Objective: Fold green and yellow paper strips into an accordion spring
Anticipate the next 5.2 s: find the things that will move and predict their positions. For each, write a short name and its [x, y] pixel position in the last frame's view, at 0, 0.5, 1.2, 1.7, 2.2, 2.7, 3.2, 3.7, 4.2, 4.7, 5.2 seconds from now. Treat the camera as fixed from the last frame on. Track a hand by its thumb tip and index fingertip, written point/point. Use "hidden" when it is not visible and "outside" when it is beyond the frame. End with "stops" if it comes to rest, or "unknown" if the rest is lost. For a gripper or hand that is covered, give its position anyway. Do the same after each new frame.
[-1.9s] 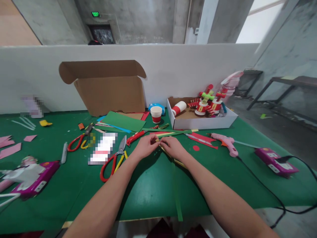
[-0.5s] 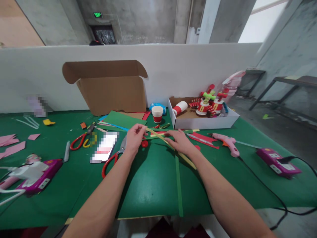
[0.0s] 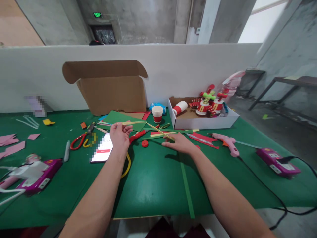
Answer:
yellow paper strip: [150, 126] [155, 135] [161, 157] [162, 151] [163, 160] [167, 138] [164, 142] [167, 145] [166, 139] [163, 140] [183, 126]
left hand: [122, 120]/[121, 123] [131, 120]/[129, 123] [147, 125]/[145, 128] [165, 136]/[162, 140] [150, 126]/[149, 131] [167, 137]/[166, 148] [169, 143]/[166, 151] [169, 150]/[166, 158] [167, 147]/[166, 153] [169, 141]/[165, 149] [167, 145]/[165, 153]
right hand: [162, 144]/[163, 141] [165, 135]/[162, 150] [154, 146]/[156, 155] [157, 140]/[160, 147] [154, 152]/[160, 156] [166, 131]/[168, 134] [161, 136]/[162, 141] [181, 121]/[178, 126] [182, 121]/[172, 125] [163, 134]/[164, 140] [184, 120]/[183, 126]

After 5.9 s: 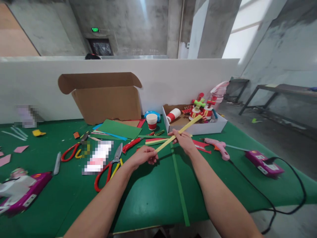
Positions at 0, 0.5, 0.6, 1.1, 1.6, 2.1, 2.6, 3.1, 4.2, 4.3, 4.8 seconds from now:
yellow paper strip: [177, 134] [175, 133] [172, 132] [171, 135] [181, 143] stops
green paper strip: [179, 180] [179, 180] [179, 180] [172, 158] [162, 166] [156, 163] [156, 162] [159, 146] [178, 128] [178, 128] [173, 126]
left hand: [161, 152]/[157, 159] [155, 150]/[153, 156] [153, 151]/[152, 156] [153, 149]/[151, 157] [165, 149]/[160, 160] [162, 150]/[157, 156] [162, 152]/[157, 157] [162, 152]/[157, 156] [161, 155]/[158, 159] [160, 154]/[158, 158] [159, 150]/[157, 155]
right hand: [171, 129]/[167, 135] [172, 131]/[169, 137] [168, 142]/[171, 145] [164, 149]/[169, 149] [164, 133]/[168, 137] [157, 140]/[159, 141] [155, 142]/[160, 149] [155, 143]/[162, 150] [171, 129]/[172, 135] [172, 129]/[172, 134] [159, 140]/[162, 144]

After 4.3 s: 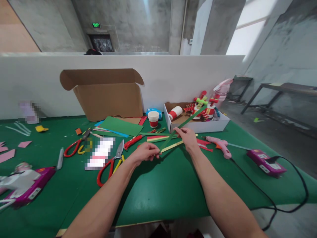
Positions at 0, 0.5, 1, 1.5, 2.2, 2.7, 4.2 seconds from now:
green paper strip: [181, 126] [176, 123] [178, 126] [176, 132] [174, 135] [177, 140] [164, 164]
left hand: [162, 151]/[159, 155] [161, 148]/[158, 152] [160, 151]/[157, 154] [154, 152]/[151, 155] [151, 153]/[147, 156] [154, 163]/[150, 166] [144, 138]/[146, 138]
right hand: [174, 127]/[174, 132] [161, 138]/[163, 142] [167, 131]/[167, 136] [185, 121]/[183, 123] [194, 118]/[192, 120] [198, 118]/[195, 120] [162, 141]/[162, 146]

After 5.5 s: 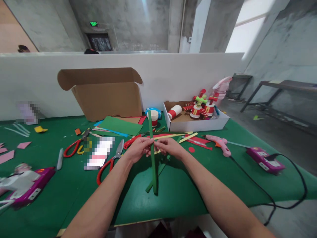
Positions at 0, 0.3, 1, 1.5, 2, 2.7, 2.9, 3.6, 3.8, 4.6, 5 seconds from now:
green paper strip: [153, 152] [157, 163] [157, 161] [168, 128] [146, 157] [159, 166] [160, 157] [141, 178] [141, 178] [141, 179] [140, 181]
left hand: [157, 139]/[157, 147] [166, 150]/[164, 159] [166, 155]/[164, 164] [147, 132]/[145, 136] [148, 132]/[141, 136] [166, 146]/[159, 148] [165, 151]/[160, 152] [166, 143]/[163, 149] stops
right hand: [154, 144]/[156, 151] [158, 137]/[157, 141] [173, 126]/[171, 129] [193, 117]/[191, 120] [169, 129]/[166, 133] [164, 133]/[165, 137] [177, 124]/[177, 128] [158, 139]/[161, 141] [160, 136]/[161, 141] [162, 132]/[164, 139] [158, 140]/[161, 143]

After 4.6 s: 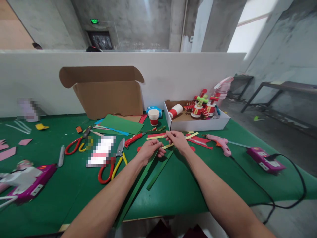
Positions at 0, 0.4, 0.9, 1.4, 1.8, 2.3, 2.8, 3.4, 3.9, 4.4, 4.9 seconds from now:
green paper strip: [142, 177] [141, 179] [141, 178] [140, 179] [139, 181] [139, 180] [139, 181] [152, 182] [158, 185] [158, 185] [174, 182]
left hand: [165, 142]/[162, 146] [165, 141]/[162, 146] [166, 142]/[163, 147] [164, 144]/[162, 148] [160, 145]/[159, 150] [160, 145]/[160, 149] [160, 145]/[159, 150] [163, 140]/[160, 144] [160, 141]/[160, 141] [159, 142]/[158, 143] [159, 140]/[158, 140]
right hand: [163, 131]/[164, 138] [159, 139]/[162, 142] [158, 139]/[161, 142] [160, 137]/[161, 142] [163, 142]/[163, 143] [162, 141]/[165, 141] [161, 142]/[165, 141] [158, 139]/[160, 140] [158, 143]/[160, 146] [158, 144]/[160, 145] [157, 142]/[159, 144]

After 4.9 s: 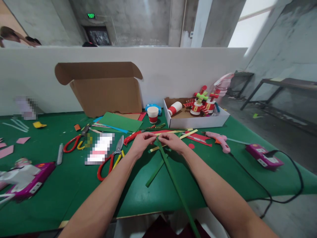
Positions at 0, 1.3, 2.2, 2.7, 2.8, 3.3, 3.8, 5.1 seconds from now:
green paper strip: [173, 178] [169, 179] [162, 180] [162, 181] [162, 181] [162, 181] [165, 181] [159, 181]
left hand: [159, 137]/[157, 137] [155, 139]/[156, 140] [158, 138]/[156, 141] [155, 134]/[151, 140] [157, 136]/[153, 141] [158, 137]/[154, 141] stops

